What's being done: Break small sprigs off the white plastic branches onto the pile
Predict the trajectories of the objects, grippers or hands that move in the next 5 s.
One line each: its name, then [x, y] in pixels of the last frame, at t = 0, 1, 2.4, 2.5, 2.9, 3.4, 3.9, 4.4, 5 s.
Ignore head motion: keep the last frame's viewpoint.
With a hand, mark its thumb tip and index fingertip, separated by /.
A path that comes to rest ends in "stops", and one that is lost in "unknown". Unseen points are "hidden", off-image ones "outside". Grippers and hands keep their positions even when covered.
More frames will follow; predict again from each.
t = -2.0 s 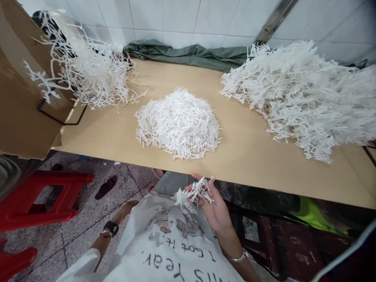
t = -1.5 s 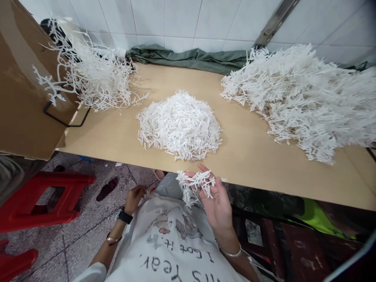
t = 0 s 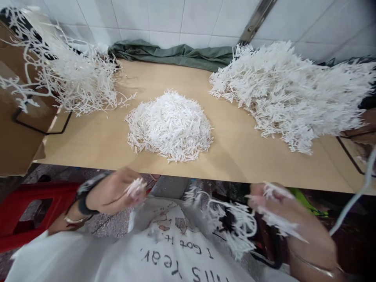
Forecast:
white plastic branch: [244, 218] [231, 174] [233, 204] [225, 194] [232, 179] [232, 181] [301, 200] [232, 171] [233, 166]
left hand: [148, 193]/[140, 205] [228, 167]/[211, 146] unknown

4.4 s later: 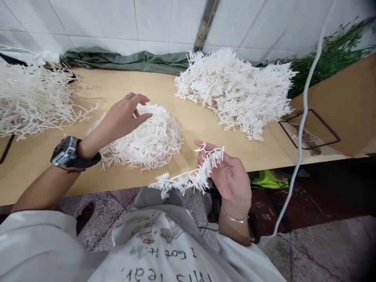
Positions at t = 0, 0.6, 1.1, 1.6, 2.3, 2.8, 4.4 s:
white plastic branch: [194, 175] [189, 172] [198, 222] [239, 217] [214, 191] [192, 187] [205, 190]
left hand: [150, 114]/[150, 105] [200, 168]/[191, 162] [189, 242]/[172, 237] [141, 165]/[117, 189] [146, 108]/[152, 96] [195, 178]/[187, 173] [148, 106]/[152, 110]
right hand: [218, 152]/[201, 147] [199, 167]/[197, 152] [200, 235]/[206, 241] [250, 194]/[260, 216] [231, 163]/[230, 176] [191, 165]/[199, 176] [213, 168]/[212, 181]

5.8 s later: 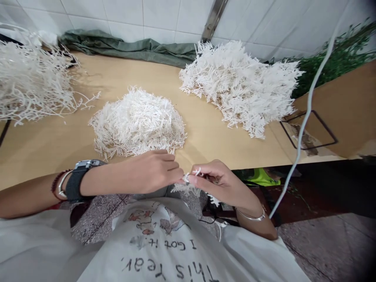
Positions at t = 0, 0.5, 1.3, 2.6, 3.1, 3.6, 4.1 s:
white plastic branch: [194, 186] [222, 179] [195, 178] [215, 176] [210, 165] [204, 170] [192, 184]
left hand: [179, 179]/[169, 181] [141, 109]/[150, 104] [208, 183]/[203, 154] [137, 106]/[127, 125] [159, 113]/[152, 112] [196, 187]/[192, 140] [196, 180]/[206, 168]
right hand: [187, 183]/[208, 191] [229, 147]/[225, 157] [223, 155]/[216, 159] [235, 153]/[237, 159] [239, 145]/[236, 151] [228, 142]/[225, 152] [213, 146]/[210, 156]

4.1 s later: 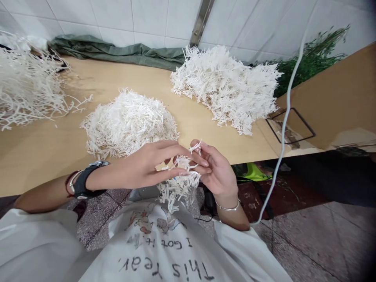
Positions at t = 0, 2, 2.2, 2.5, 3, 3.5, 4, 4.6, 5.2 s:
white plastic branch: [181, 177] [189, 180] [202, 178] [198, 173] [196, 170] [215, 172] [227, 167] [198, 169] [186, 173]
left hand: [183, 172]/[193, 161] [145, 122]/[134, 142] [118, 73]/[120, 89] [145, 107]/[148, 109] [184, 172]/[173, 145] [173, 172]/[154, 186] [154, 116]/[133, 130] [192, 182]/[174, 158] [187, 174]/[171, 174]
right hand: [199, 141]/[198, 151] [206, 160]/[200, 168] [223, 156]/[219, 164] [219, 152]/[215, 161] [218, 148]/[211, 157] [268, 143]/[257, 152] [259, 144]/[247, 153] [211, 147]/[205, 156] [193, 151]/[187, 159]

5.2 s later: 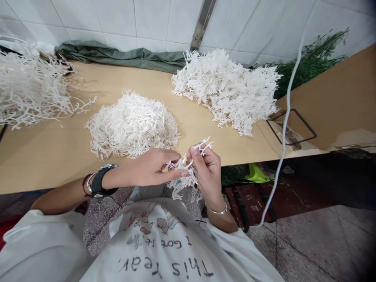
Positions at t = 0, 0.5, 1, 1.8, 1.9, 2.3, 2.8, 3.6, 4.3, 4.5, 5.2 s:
white plastic branch: [187, 171] [182, 170] [177, 174] [171, 218] [165, 201] [173, 179] [174, 171] [221, 173] [196, 170] [191, 167] [180, 166]
left hand: [187, 171]/[172, 171] [179, 159]/[170, 153] [178, 161]/[166, 162] [143, 160]/[137, 186] [141, 154]/[132, 179] [139, 102]/[132, 112] [179, 166]/[162, 154] [110, 100]/[103, 115] [182, 157]/[172, 154] [180, 155]/[172, 168] [166, 140]/[163, 154]
right hand: [193, 149]/[187, 157] [186, 150]/[183, 160] [183, 157]/[176, 169] [162, 223]/[176, 222] [156, 199]/[173, 210] [176, 161]/[174, 173] [171, 160]/[176, 174] [225, 155]/[226, 164] [188, 157]/[186, 157] [182, 161]/[182, 161] [173, 169]/[183, 184]

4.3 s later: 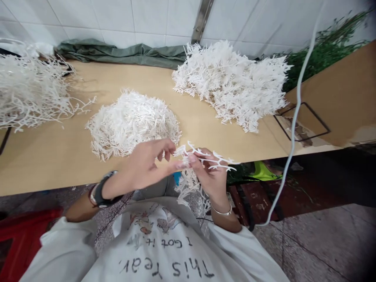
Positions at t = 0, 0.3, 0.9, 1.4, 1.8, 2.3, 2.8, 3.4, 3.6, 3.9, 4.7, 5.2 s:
white plastic branch: [197, 171] [191, 168] [180, 168] [196, 194] [199, 173] [196, 173] [197, 169] [204, 166] [199, 170] [235, 172] [208, 160] [209, 162]
left hand: [181, 158]/[171, 155] [180, 155]/[172, 168] [164, 141]/[162, 154] [128, 80]/[144, 111] [147, 111]/[146, 109] [156, 110]/[142, 110] [186, 144]/[181, 135] [195, 155]/[178, 168] [189, 158]/[173, 174] [120, 126]/[119, 149] [195, 159]/[186, 174] [197, 154]/[185, 158]
right hand: [188, 157]/[186, 157] [182, 162]/[182, 162] [173, 170]/[184, 185] [209, 182]/[211, 202] [214, 161]/[213, 183] [211, 157]/[211, 180] [209, 160]/[204, 182] [210, 155]/[209, 180] [222, 153]/[224, 180] [271, 157]/[266, 185] [216, 148]/[215, 172] [221, 149]/[214, 169]

